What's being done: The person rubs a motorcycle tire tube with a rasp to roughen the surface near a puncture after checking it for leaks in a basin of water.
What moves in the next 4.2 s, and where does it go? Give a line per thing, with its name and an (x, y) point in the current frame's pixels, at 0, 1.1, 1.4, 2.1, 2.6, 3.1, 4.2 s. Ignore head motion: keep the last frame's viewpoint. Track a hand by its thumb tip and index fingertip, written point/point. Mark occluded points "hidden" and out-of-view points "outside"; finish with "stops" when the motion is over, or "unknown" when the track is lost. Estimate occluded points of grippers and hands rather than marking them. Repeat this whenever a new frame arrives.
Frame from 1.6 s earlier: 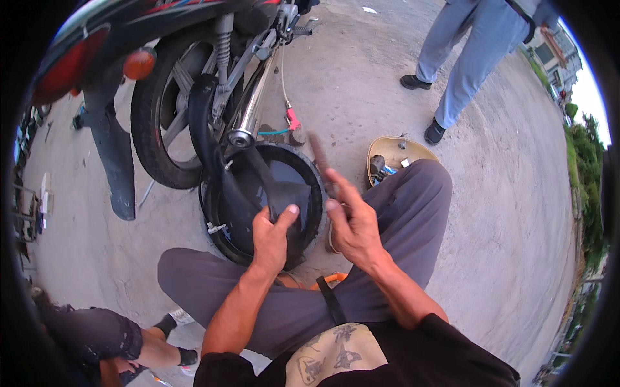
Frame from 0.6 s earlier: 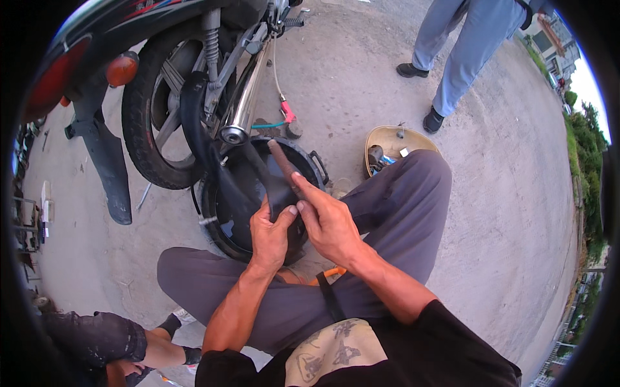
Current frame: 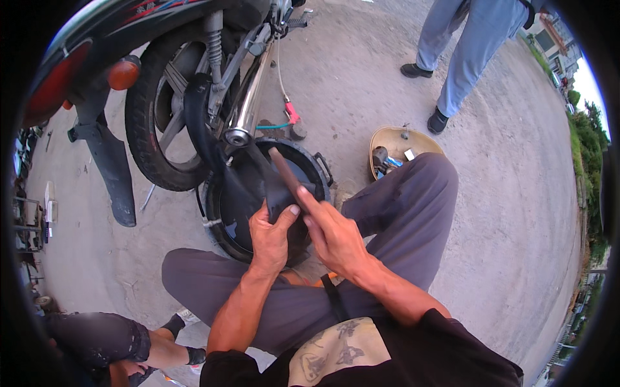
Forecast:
black rubber inner tube: (279, 192) (283, 189) (286, 190) (291, 199) (295, 190) (298, 186) (291, 186)
rusty metal rasp: (294, 184) (300, 181) (299, 182) (321, 183) (328, 164) (330, 190) (335, 183)
left hand: (294, 207)/(295, 196) (298, 205)/(298, 195) (301, 206)/(301, 196) (301, 216)/(300, 205) (305, 211)/(306, 203) (308, 205)/(310, 191) (302, 203)/(306, 189)
right hand: (313, 229)/(307, 194) (315, 225)/(310, 190) (313, 226)/(308, 191) (319, 183)/(312, 200) (316, 180)/(315, 183) (338, 228)/(339, 194) (336, 219)/(337, 184)

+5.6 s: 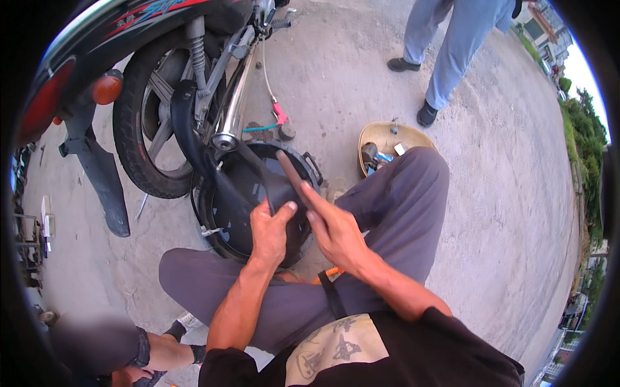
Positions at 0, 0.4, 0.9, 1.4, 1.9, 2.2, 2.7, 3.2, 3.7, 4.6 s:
rusty metal rasp: (299, 186) (306, 207) (300, 174) (317, 183) (307, 210) (307, 211) (301, 189) (294, 192) (295, 196) (304, 200)
right hand: (314, 217)/(308, 185) (312, 227)/(310, 194) (312, 201)/(313, 171) (329, 228)/(329, 189) (323, 247)/(312, 210) (322, 248)/(311, 215) (318, 231)/(309, 199) (314, 234)/(304, 202) (313, 234)/(301, 202) (321, 240)/(310, 205)

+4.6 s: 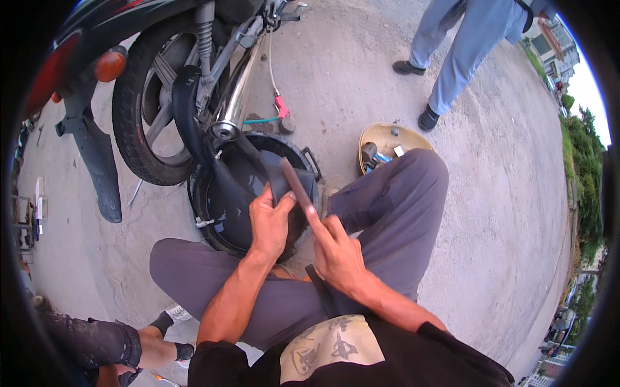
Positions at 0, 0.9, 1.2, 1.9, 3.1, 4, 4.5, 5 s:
rusty metal rasp: (303, 197) (290, 177) (292, 182) (296, 184) (303, 180) (308, 190) (309, 171) (313, 203)
right hand: (317, 239)/(309, 203) (307, 225)/(297, 188) (308, 228)/(300, 194) (311, 225)/(306, 192) (320, 218)/(316, 186) (323, 231)/(317, 200) (321, 212)/(318, 179) (325, 237)/(319, 205)

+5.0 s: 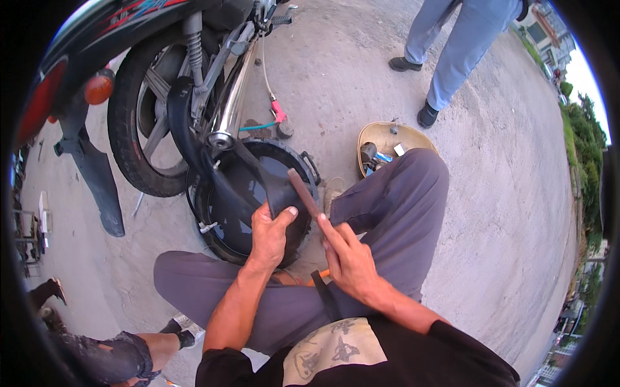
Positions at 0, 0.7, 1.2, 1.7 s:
black rubber inner tube: (282, 193) (280, 196) (282, 194) (258, 185)
rusty metal rasp: (311, 205) (302, 194) (306, 202) (298, 149)
left hand: (294, 209)/(297, 194) (293, 209)/(295, 194) (295, 210)/(298, 197) (282, 204)/(282, 188)
right hand: (325, 239)/(317, 207) (317, 232)/(310, 198) (321, 234)/(315, 202) (300, 179)/(306, 190)

